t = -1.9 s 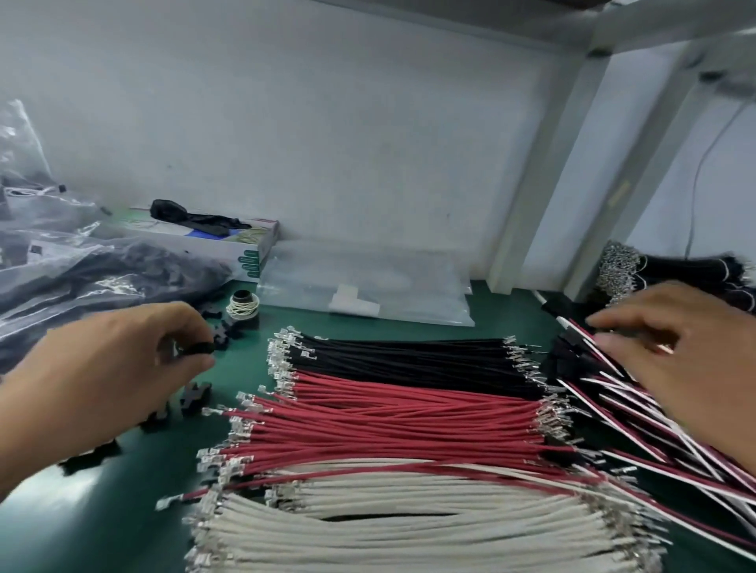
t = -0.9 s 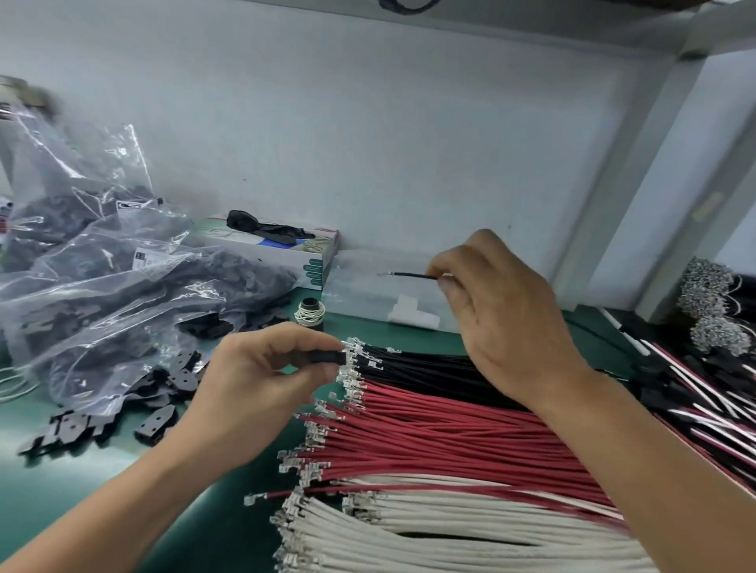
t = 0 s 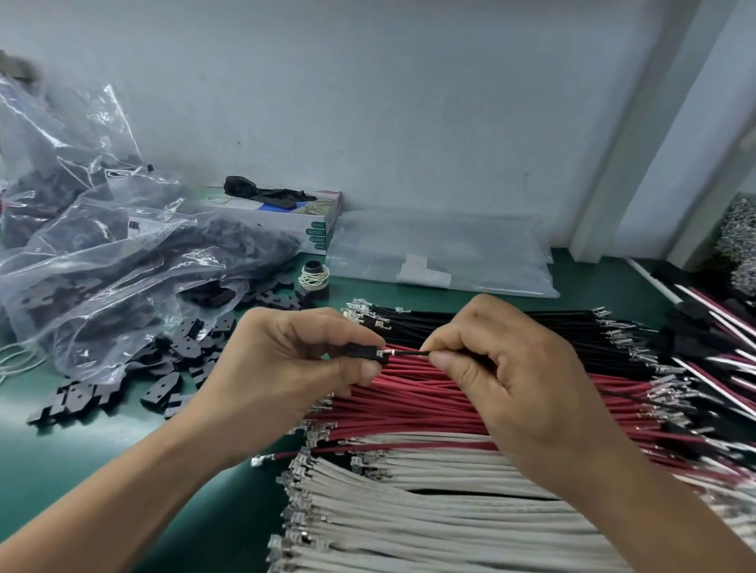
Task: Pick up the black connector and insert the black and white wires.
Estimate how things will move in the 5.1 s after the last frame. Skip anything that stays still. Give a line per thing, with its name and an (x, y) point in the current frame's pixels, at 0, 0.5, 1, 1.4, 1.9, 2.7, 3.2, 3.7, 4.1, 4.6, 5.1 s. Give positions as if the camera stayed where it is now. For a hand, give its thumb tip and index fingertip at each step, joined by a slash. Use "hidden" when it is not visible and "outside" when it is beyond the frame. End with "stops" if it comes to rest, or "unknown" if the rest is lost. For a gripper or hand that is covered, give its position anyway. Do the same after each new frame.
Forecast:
black plastic connector: (358, 352) (353, 360) (358, 349) (344, 329) (328, 314) (343, 313) (352, 309) (363, 321) (372, 342) (391, 345) (372, 360)
black wire: (472, 357) (469, 373) (455, 365) (427, 339) (506, 354) (428, 311) (434, 304) (424, 314) hidden hidden hidden
red wire: hidden hidden hidden hidden hidden (429, 334) (431, 302) (416, 332) (426, 357) (418, 355) (406, 374)
left hand: (375, 375)/(381, 343) (374, 378)/(383, 355) (375, 370)/(377, 338) (367, 346)/(369, 314) (353, 323)/(353, 298) (350, 332)/(357, 306) (352, 304)/(363, 303) (356, 304)/(374, 314) (372, 329)/(380, 339) (383, 353)/(392, 332) (386, 376)/(394, 359)
right hand: (433, 352)/(422, 359) (427, 353)/(420, 360) (406, 348)/(405, 354) (412, 374)/(415, 373) (398, 389)/(401, 399) (451, 345)/(426, 323) (455, 298)/(458, 313) (430, 330)/(436, 356) (443, 358)/(454, 383) (431, 344)/(436, 374) (411, 371)/(427, 396)

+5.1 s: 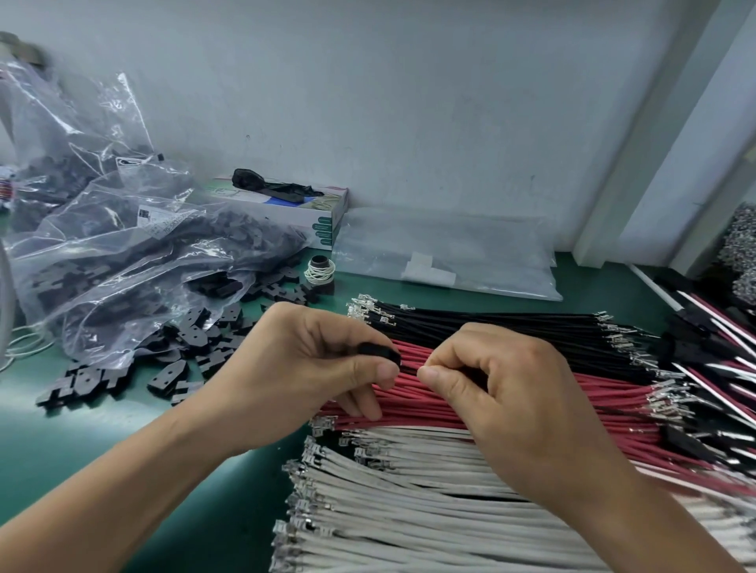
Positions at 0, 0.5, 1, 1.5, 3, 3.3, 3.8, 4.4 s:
black plastic connector: (378, 353) (376, 342) (373, 344) (378, 340) (381, 352) (379, 361) outside hidden
red wire: (411, 369) (437, 355) (458, 359) (477, 360) (420, 352) (476, 277) (631, 69) hidden
white wire: hidden hidden (423, 415) (460, 307) (418, 362) (409, 369) (690, 122) hidden
left hand: (392, 370)/(400, 353) (392, 355)/(395, 345) (386, 359)/(391, 337) (387, 361)/(393, 336) (403, 367)/(401, 356) (402, 379)/(407, 363) (338, 285)/(339, 262) (250, 335)/(259, 318)
right hand: (416, 365)/(432, 391) (421, 433)/(426, 416) (427, 420)/(434, 415) (505, 311)/(483, 312) (430, 359)/(431, 369) (423, 361)/(430, 375) (663, 147)/(639, 153) outside

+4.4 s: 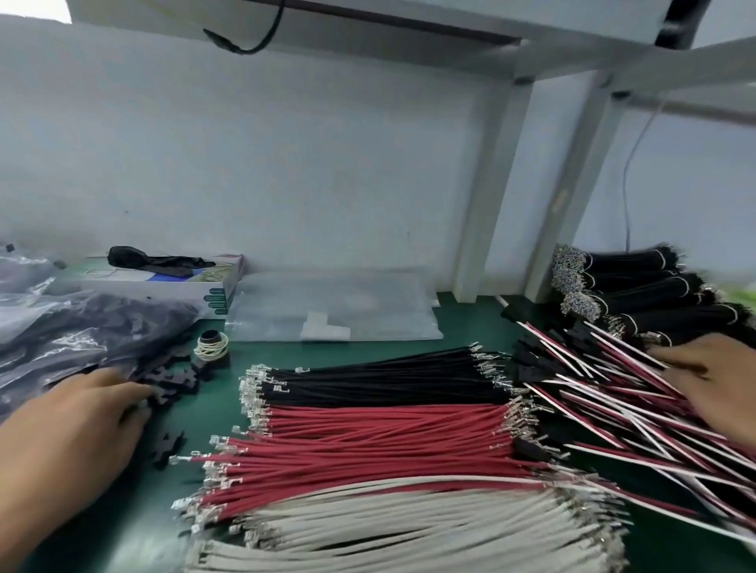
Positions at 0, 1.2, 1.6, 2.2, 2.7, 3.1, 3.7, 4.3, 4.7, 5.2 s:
black plastic connector: hidden (153, 363) (173, 382) (255, 418) (254, 427) (257, 430) (258, 433) (226, 394) (241, 392) (254, 406)
black wire: hidden (338, 367) (333, 340) (314, 403) (323, 417) (325, 415) (346, 427) (376, 400) (331, 367) (330, 379)
red wire: hidden hidden hidden hidden hidden hidden hidden hidden (309, 398) (296, 407)
left hand: (139, 424)/(150, 402) (135, 382)/(142, 342) (190, 390)/(193, 369) (264, 446)/(273, 406) (271, 451)/(285, 421) (271, 451)/(286, 423) (283, 447)/(287, 420) (243, 403)/(245, 380) (227, 400)/(246, 383) (242, 402)/(266, 399)
right hand: (667, 372)/(650, 361) (336, 359)/(335, 363) (363, 336)/(347, 333) (341, 398)/(325, 392) (336, 410)/(321, 416) (334, 408)/(322, 409) (303, 418)/(306, 424) (268, 454)/(267, 448) (324, 403)/(302, 394) (317, 409)/(298, 400)

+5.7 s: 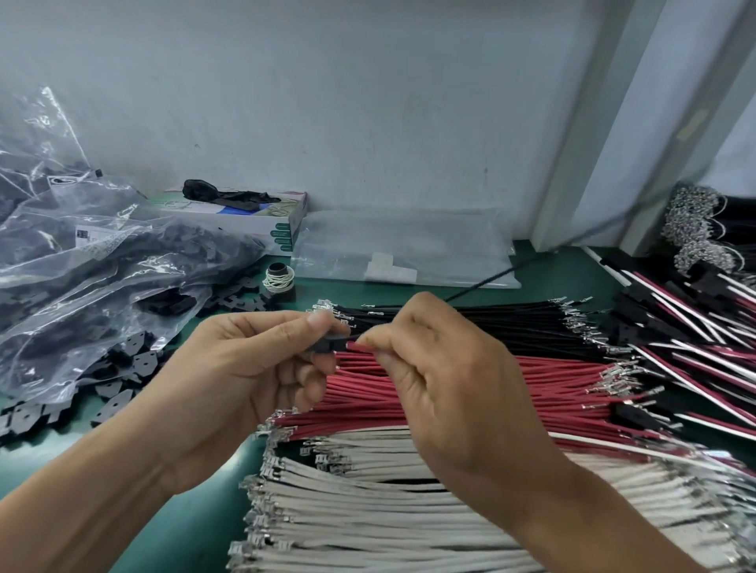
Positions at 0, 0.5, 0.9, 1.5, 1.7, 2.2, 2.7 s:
black plastic connector: (331, 343) (338, 349) (324, 336) (330, 339) (340, 343) (345, 351) (346, 348)
red wire: (358, 347) (375, 353) (392, 346) (388, 349) (386, 351) stops
white wire: hidden hidden hidden (390, 364) (390, 359) (383, 361) (381, 348)
left hand: (323, 329)/(348, 336) (347, 372)/(355, 347) (339, 349)/(342, 331) (336, 360)/(342, 333) (346, 367)/(353, 338) (349, 379)/(361, 347) (352, 371)/(362, 345)
right hand: (380, 347)/(364, 342) (387, 354)/(383, 358) (403, 368)/(407, 366) (400, 363)/(403, 378) (402, 357)/(400, 368) (398, 352)/(392, 358) (397, 337)/(400, 349)

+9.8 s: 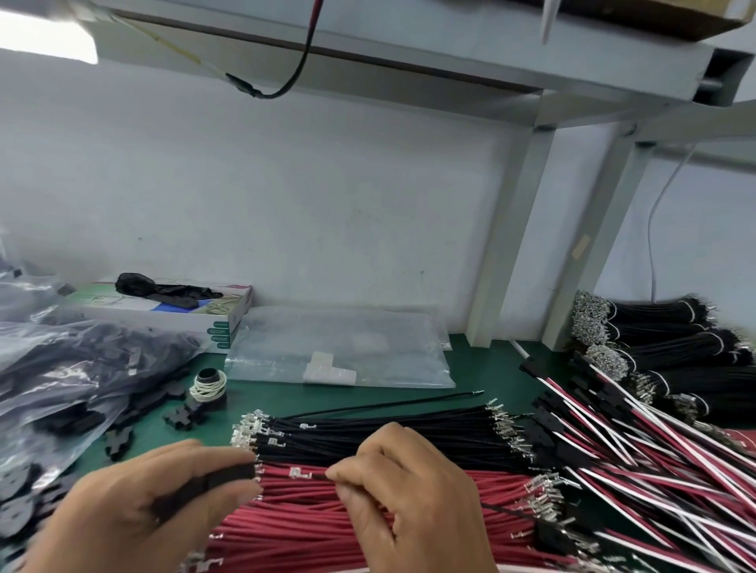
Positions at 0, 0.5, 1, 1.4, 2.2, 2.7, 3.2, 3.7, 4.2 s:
black plastic connector: hidden (232, 478) (242, 492) (245, 509) (222, 453) (206, 451) (216, 454) (236, 471) (237, 478)
black wire: (324, 475) (315, 483) (302, 487) (287, 502) (299, 457) (352, 441) (328, 448) (301, 456) hidden
red wire: hidden hidden hidden hidden hidden hidden (280, 474) (292, 480) (298, 474)
right hand: (338, 475)/(332, 476) (330, 470)/(323, 472) (322, 481)/(311, 477) (308, 489)/(299, 488) (307, 461)/(311, 453) (279, 533)/(283, 533) (304, 475)/(294, 478) (316, 472)/(307, 477) (326, 465)/(316, 467)

